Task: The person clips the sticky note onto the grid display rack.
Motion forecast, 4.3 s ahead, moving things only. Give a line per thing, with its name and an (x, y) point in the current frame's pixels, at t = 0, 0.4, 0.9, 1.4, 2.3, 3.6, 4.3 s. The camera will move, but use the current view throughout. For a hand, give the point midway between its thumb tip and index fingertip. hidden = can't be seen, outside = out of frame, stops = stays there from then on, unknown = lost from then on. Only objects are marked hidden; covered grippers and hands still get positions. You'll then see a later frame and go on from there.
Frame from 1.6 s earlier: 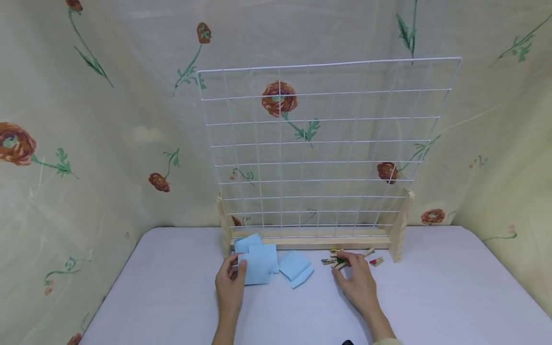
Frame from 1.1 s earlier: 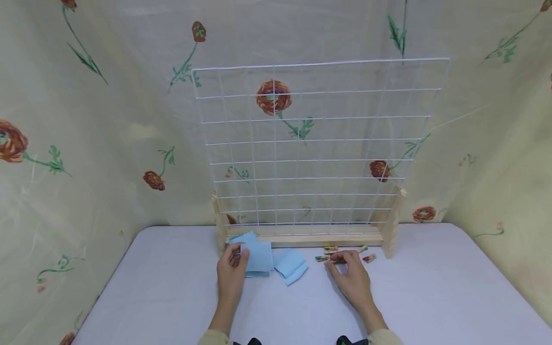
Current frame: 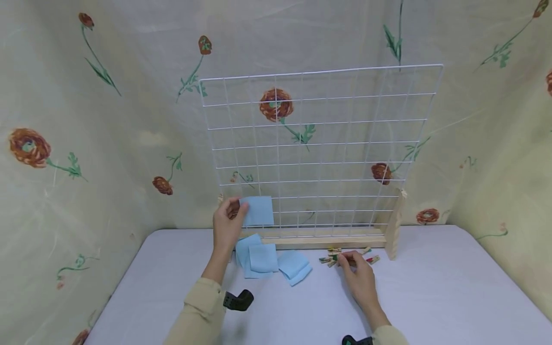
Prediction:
light blue sticky note: (258, 211) (256, 205) (253, 192) (248, 183) (248, 162) (252, 142) (255, 137)
wooden clip with blue heart: hidden (335, 260) (337, 260) (339, 259) (337, 264) (334, 238) (326, 195)
left hand: (258, 200) (256, 194) (255, 181) (250, 172) (249, 152) (250, 133) (253, 128)
right hand: (346, 250) (345, 251) (345, 250) (343, 252) (341, 259) (336, 237) (329, 197)

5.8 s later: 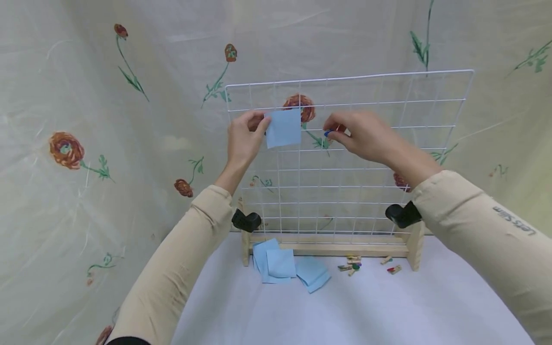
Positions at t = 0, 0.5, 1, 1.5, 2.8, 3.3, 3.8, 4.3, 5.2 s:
wooden clip with blue heart: (328, 133) (323, 124) (317, 119) (312, 112) (293, 104) stops
right hand: (333, 138) (330, 129) (323, 124) (320, 117) (303, 107) stops

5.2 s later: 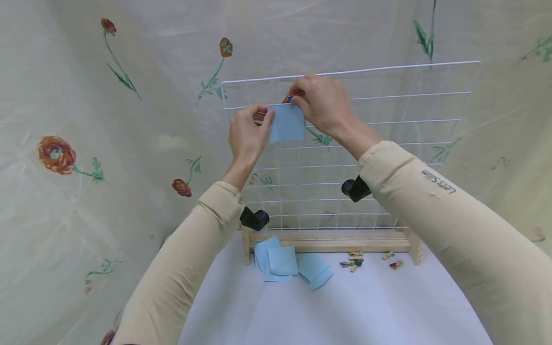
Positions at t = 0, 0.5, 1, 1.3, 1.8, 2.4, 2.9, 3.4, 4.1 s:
left hand: (283, 115) (282, 116) (280, 120) (279, 124) (274, 131) (272, 141) (272, 151) (274, 166) (275, 173)
right hand: (299, 104) (303, 100) (317, 104) (333, 115) (354, 133) (370, 143) (371, 156) (372, 167) (373, 178)

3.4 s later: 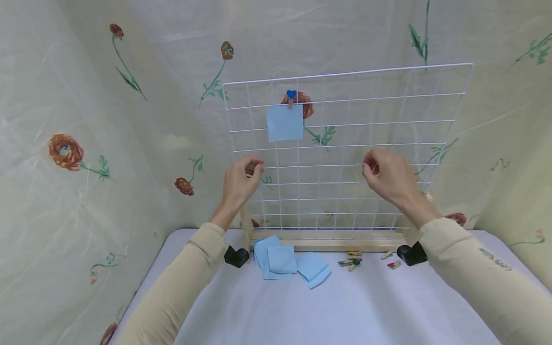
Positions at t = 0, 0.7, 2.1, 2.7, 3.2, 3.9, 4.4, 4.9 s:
left hand: (274, 165) (274, 172) (282, 197) (283, 206) (284, 210) (285, 227) (291, 242) (285, 244)
right hand: (369, 166) (370, 177) (370, 201) (367, 212) (368, 220) (367, 237) (369, 254) (371, 260)

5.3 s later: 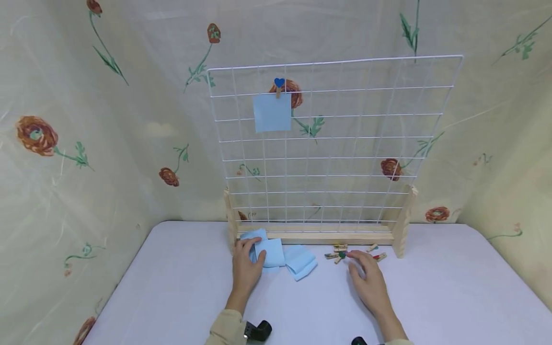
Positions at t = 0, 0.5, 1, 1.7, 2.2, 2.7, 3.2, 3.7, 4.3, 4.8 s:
light blue sticky note: (270, 253) (270, 254) (270, 256) (272, 260) (270, 259) (272, 257) (273, 258) (274, 253) (277, 244) (284, 234)
wooden clip with green ornament: (341, 257) (341, 257) (340, 259) (340, 260) (341, 262) (341, 262) (340, 262) (340, 263) (342, 265) (347, 267)
left hand: (274, 240) (274, 242) (274, 242) (278, 242) (276, 239) (273, 237) (276, 238) (279, 238) (281, 232) (287, 221)

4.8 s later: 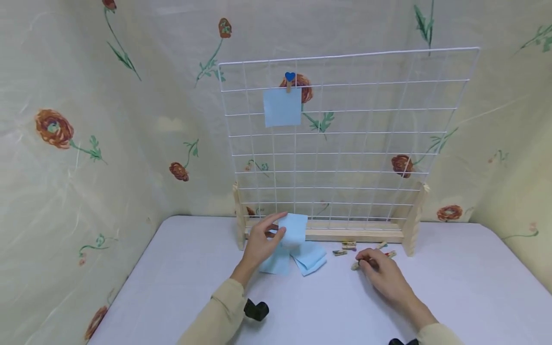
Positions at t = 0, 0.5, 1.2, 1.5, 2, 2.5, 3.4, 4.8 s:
light blue sticky note: (292, 230) (297, 215) (307, 187) (310, 180) (314, 167) (315, 155) (326, 137) (331, 113)
wooden clip with green ornament: (356, 265) (365, 254) hidden hidden hidden (377, 180) (374, 162) (369, 132)
left hand: (295, 217) (299, 202) (307, 181) (309, 177) (311, 165) (313, 153) (322, 136) (326, 117)
right hand: (363, 253) (369, 244) (373, 219) (375, 208) (375, 193) (378, 179) (377, 161) (375, 131)

